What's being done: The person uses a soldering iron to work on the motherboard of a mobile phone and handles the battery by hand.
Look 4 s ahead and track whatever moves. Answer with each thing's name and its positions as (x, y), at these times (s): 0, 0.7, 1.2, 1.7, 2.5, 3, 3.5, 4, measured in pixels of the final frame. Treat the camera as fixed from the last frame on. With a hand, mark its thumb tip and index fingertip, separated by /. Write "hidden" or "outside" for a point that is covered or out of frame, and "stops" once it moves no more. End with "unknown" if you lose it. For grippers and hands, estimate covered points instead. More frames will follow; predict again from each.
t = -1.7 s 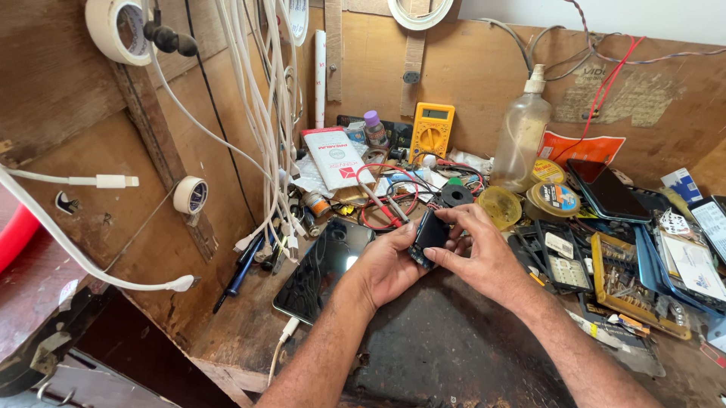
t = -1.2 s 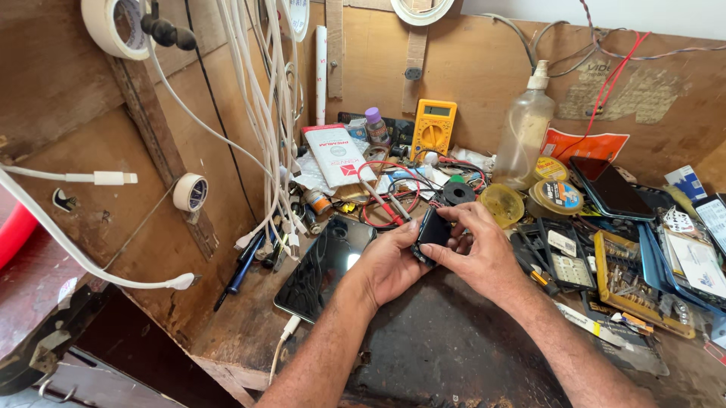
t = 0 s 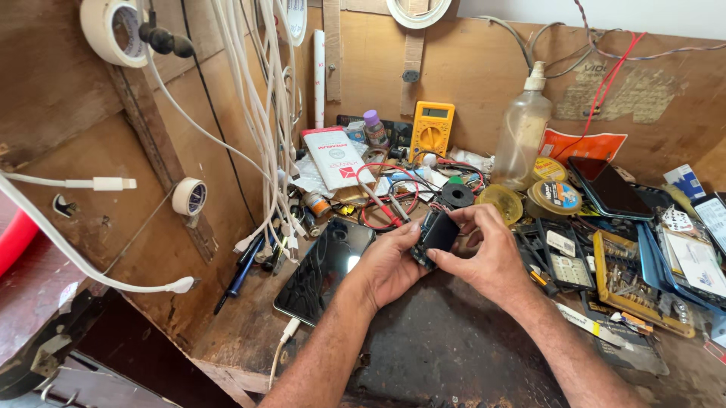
blue phone motherboard: (422, 247) (438, 236) (443, 245) (453, 215) (451, 214) (450, 215) (455, 214) (434, 273)
flat black phone battery: (440, 233) (568, 249) stops
left hand: (414, 223)/(437, 215) (418, 220)/(443, 224) (429, 225)/(451, 228) (410, 211)/(421, 213) (409, 213)/(421, 212) (409, 214)/(421, 215) (407, 211)/(424, 208) (404, 259)/(411, 252)
right hand: (433, 254)/(452, 217) (552, 260)/(591, 237) (490, 219)/(494, 216) (485, 207)/(483, 203) (477, 207)/(480, 201) (477, 207)/(481, 201) (485, 208)/(487, 202) (551, 214)/(553, 206)

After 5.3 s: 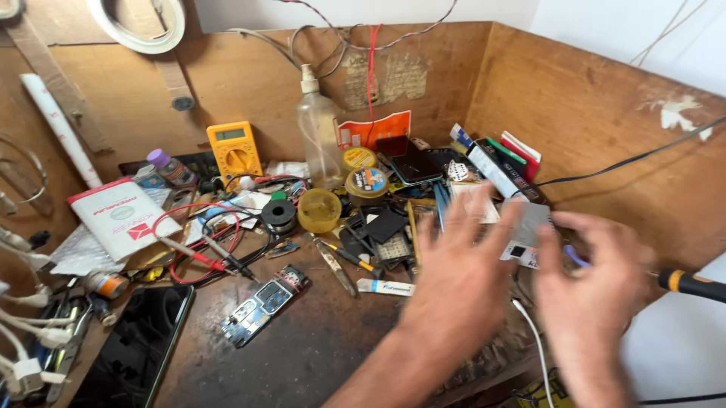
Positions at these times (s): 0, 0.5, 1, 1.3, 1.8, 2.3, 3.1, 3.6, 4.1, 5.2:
blue phone motherboard: (265, 304) (265, 304) (265, 304) (265, 304) (265, 304) (256, 283) (226, 312) (226, 319) (225, 320) (185, 336)
purple soldering iron: (577, 257) (605, 280) (500, 247) (348, 226) (368, 236) (375, 255) (366, 268) (353, 275) (354, 276) (394, 258)
left hand: (499, 272)/(514, 201) (593, 259)/(585, 205) (490, 228)/(498, 251) (331, 216)/(350, 221) (299, 274)/(286, 258) (259, 298)/(233, 267) (284, 283)/(282, 269) (282, 287)/(281, 279) (281, 290)/(281, 281) (252, 279)/(246, 257)
right hand: (545, 229)/(559, 222) (592, 284)/(602, 274) (499, 257)/(495, 247) (403, 294)/(420, 273) (367, 232)/(357, 213) (361, 246)/(362, 247) (338, 261)/(342, 258) (329, 275)/(332, 267) (328, 276)/(332, 269) (376, 246)/(375, 251)

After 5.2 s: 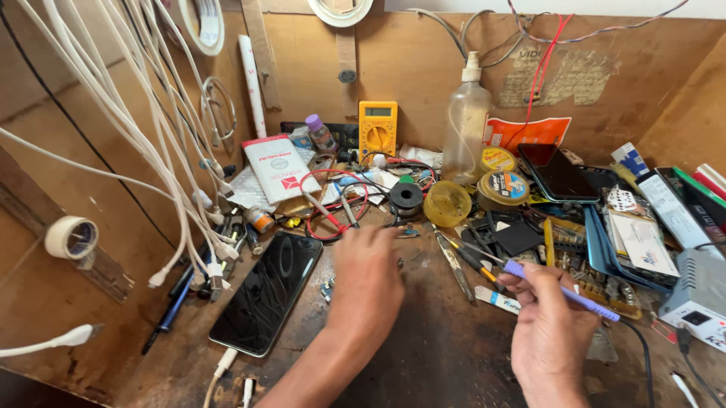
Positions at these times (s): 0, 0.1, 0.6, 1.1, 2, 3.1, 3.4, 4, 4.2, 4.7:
blue phone motherboard: (329, 290) (375, 264) (375, 272) (376, 267) (393, 237) (401, 229) (408, 236) (365, 273) stops
purple soldering iron: (554, 288) (556, 287) (533, 289) (484, 280) (437, 269) (438, 271) (487, 262) (474, 253) (469, 256) (471, 267)
left hand: (395, 258)/(396, 235) (379, 277)/(368, 250) (363, 297)/(346, 262) (347, 254)/(350, 260) (357, 244)/(360, 230) (358, 242)/(358, 225) (358, 240)/(353, 216) (368, 221)/(377, 197) (357, 249)/(352, 229) (376, 298)/(357, 271)
right hand: (533, 267)/(530, 272) (538, 269)/(535, 270) (516, 274)/(500, 266) (457, 270)/(448, 256) (411, 260)/(409, 249) (411, 260)/(411, 246) (466, 235)/(468, 223) (453, 234)/(450, 224) (444, 237)/(441, 229) (439, 251)/(438, 244)

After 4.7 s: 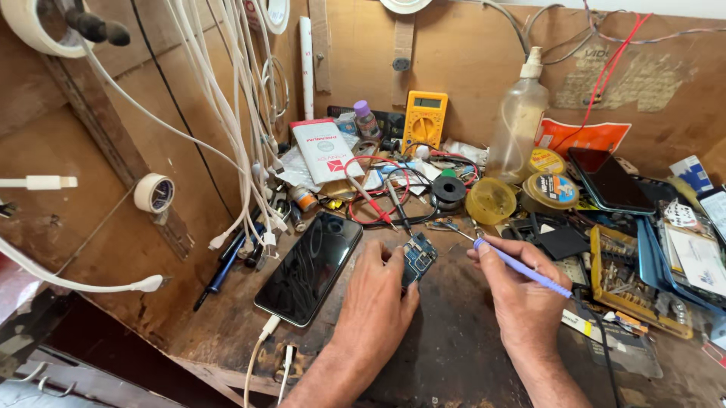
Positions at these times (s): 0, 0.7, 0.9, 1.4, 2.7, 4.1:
purple soldering iron: (517, 266) (505, 277) (499, 279) (491, 279) stops
left hand: (415, 286)/(398, 257) (416, 271)/(397, 250) stops
right hand: (485, 246)/(484, 240) (471, 266)/(471, 260) (465, 269)/(467, 259) (460, 269)/(463, 256) stops

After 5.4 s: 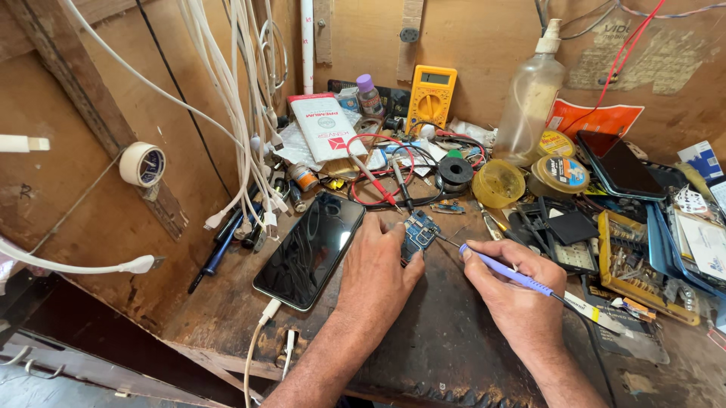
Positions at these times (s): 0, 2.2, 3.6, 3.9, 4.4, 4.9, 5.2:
purple soldering iron: (501, 267) (502, 268) (501, 266) (500, 265) (496, 267) (484, 275) (485, 274)

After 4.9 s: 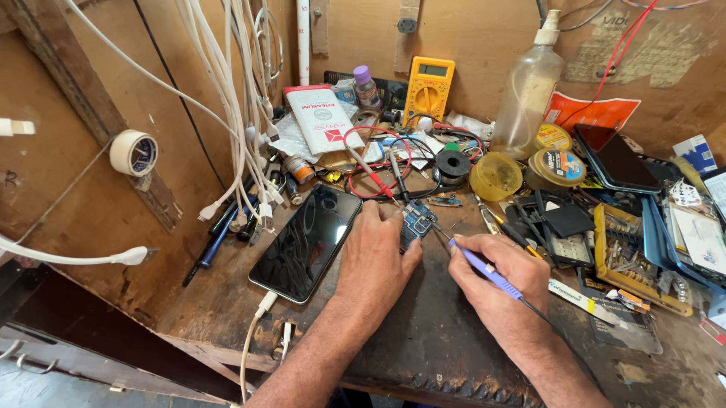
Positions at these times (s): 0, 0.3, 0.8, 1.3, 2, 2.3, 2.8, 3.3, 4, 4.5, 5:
blue phone motherboard: (414, 226) (415, 226) (414, 226) (419, 229) (429, 252) (429, 252) (429, 252) (428, 256) (427, 259) stops
purple soldering iron: (482, 266) (484, 265) (483, 265) (487, 266) (522, 254) (531, 262) (529, 259) (528, 261) (519, 262) stops
left hand: (418, 244)/(400, 221) (419, 244)/(398, 223) (419, 245)/(398, 227) (422, 248)/(400, 234) (428, 232)/(403, 219) (420, 226)/(397, 221) (427, 209)/(419, 207) (443, 221)/(435, 213) stops
right hand: (456, 253)/(462, 238) (456, 252)/(462, 239) (455, 253)/(460, 238) (459, 255)/(463, 241) (492, 237)/(495, 223) (491, 241)/(493, 239) (493, 240)/(495, 239) (489, 244)/(492, 246) (483, 247)/(487, 247) stops

